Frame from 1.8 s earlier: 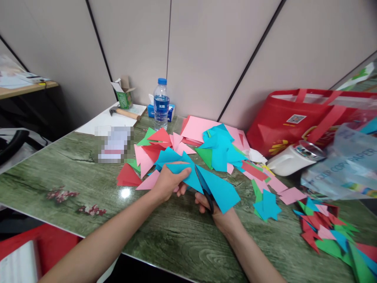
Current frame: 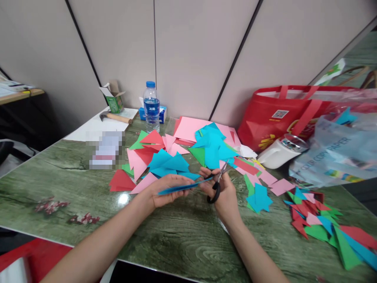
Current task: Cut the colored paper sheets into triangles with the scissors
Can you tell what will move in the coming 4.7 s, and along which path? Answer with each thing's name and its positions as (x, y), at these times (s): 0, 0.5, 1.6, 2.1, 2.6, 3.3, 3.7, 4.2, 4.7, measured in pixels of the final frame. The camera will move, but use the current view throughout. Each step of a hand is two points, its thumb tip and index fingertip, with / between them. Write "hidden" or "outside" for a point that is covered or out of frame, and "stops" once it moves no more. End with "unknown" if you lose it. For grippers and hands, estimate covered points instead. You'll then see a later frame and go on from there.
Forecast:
black-handled scissors: (217, 185) (221, 181) (196, 198) stops
tapered blue paper piece: (181, 187) (194, 171) (180, 159) (176, 154) (181, 159) (181, 159) (181, 159) (181, 159) (184, 162)
left hand: (192, 181)/(193, 182) (192, 173)/(192, 177) (181, 163)/(175, 165) (182, 164)/(176, 169) (187, 170)/(181, 173) (187, 170)/(182, 173) (188, 171)/(182, 170) (187, 171)/(183, 171) (193, 176)/(187, 174)
right hand: (198, 185)/(211, 177) (206, 177)/(215, 175) (182, 204)/(184, 193) (181, 210)/(182, 194) (183, 203)/(181, 195) (183, 204)/(182, 196) (181, 201)/(183, 196) (183, 200)/(184, 197) (180, 206)/(187, 195)

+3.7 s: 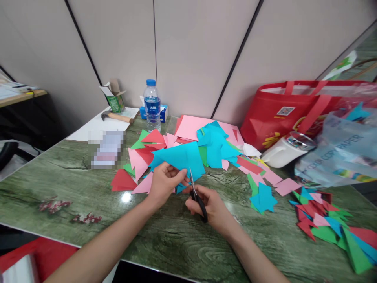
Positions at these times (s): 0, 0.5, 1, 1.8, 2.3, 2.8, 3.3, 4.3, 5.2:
left hand: (190, 170)/(184, 170) (188, 170)/(184, 171) (195, 175)/(189, 174) (195, 175)/(188, 174) (188, 168)/(185, 179) (190, 170)/(188, 185) (191, 170)/(188, 185) (178, 160)/(173, 168) (181, 163)/(177, 167)
right hand: (183, 201)/(184, 196) (184, 200)/(185, 197) (182, 206)/(189, 195) (183, 201)/(187, 195) (182, 204)/(187, 195) (183, 203)/(188, 193) (182, 203)/(189, 196) (186, 208)/(188, 199) (190, 204)/(188, 191)

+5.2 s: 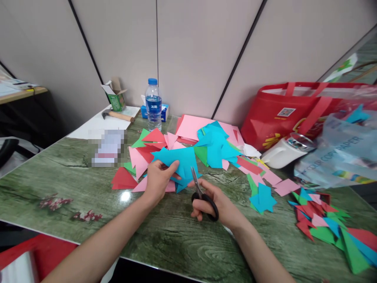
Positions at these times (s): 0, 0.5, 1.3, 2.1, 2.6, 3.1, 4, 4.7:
tapered blue paper piece: (180, 161) (180, 163) (187, 169) (187, 169) (186, 168) (188, 172) (188, 172) (188, 177)
left hand: (182, 162)/(177, 166) (185, 164)/(181, 167) (193, 173)/(189, 184) (194, 173)/(190, 184) (191, 169)/(189, 184) (194, 173)/(187, 191) (195, 174)/(187, 190) (198, 179)/(189, 194)
right hand: (190, 203)/(188, 190) (187, 201)/(184, 177) (185, 204)/(189, 196) (184, 199)/(188, 197) (182, 199)/(189, 197) (184, 198)/(187, 194) (183, 200)/(188, 195) (185, 197)/(192, 194)

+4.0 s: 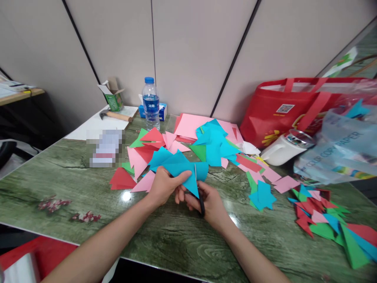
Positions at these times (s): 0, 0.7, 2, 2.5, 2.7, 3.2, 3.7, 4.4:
black-handled scissors: (200, 197) (201, 193) (216, 179) (225, 171) (235, 168) (206, 188) (220, 176) (235, 185)
tapered blue paper piece: (186, 171) (186, 176) (179, 162) (178, 161) (178, 161) hidden hidden hidden
small blue paper rectangle: hidden (204, 172) (218, 186) stops
large notched blue paper sheet: (213, 149) (213, 149) (213, 149) (219, 150) (220, 150) (189, 168) (196, 177) (187, 151)
left hand: (193, 173)/(185, 189) (196, 178)/(187, 193) (183, 163)/(184, 166) (193, 171)/(196, 177) (196, 175)/(199, 174) (186, 164)/(184, 161) (196, 179)/(195, 174) (182, 160)/(174, 164)
right hand: (181, 199)/(187, 194) (184, 196)/(190, 193) (223, 183)/(218, 174) (217, 163)/(226, 161) (225, 162)/(231, 160) (191, 192)/(198, 181) (205, 174)/(213, 169) (217, 178)/(225, 169)

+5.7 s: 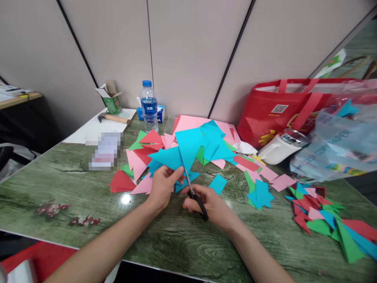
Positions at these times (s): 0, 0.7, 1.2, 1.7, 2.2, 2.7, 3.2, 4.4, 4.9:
large notched blue paper sheet: (182, 150) (181, 152) (180, 152) (181, 152) (180, 152) (180, 153) (186, 155) stops
left hand: (185, 168)/(181, 173) (186, 168)/(183, 173) (184, 167)/(183, 173) (186, 167)/(186, 176) (186, 167)/(185, 177) (186, 168)/(185, 178) (189, 171)/(189, 186) (189, 171)/(189, 186) (186, 166)/(184, 177)

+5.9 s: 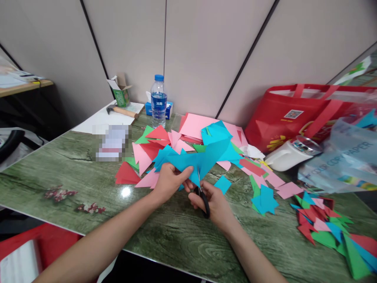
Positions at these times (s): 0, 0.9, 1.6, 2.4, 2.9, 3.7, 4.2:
large notched blue paper sheet: (201, 160) (201, 161) (196, 167) (197, 168) (196, 168) (201, 168) (200, 167)
right hand: (185, 198)/(197, 195) (186, 194)/(195, 194) (186, 197)/(192, 188) (185, 195)/(191, 192) (184, 196)/(189, 192) (184, 197)/(190, 194) (183, 198)/(189, 195)

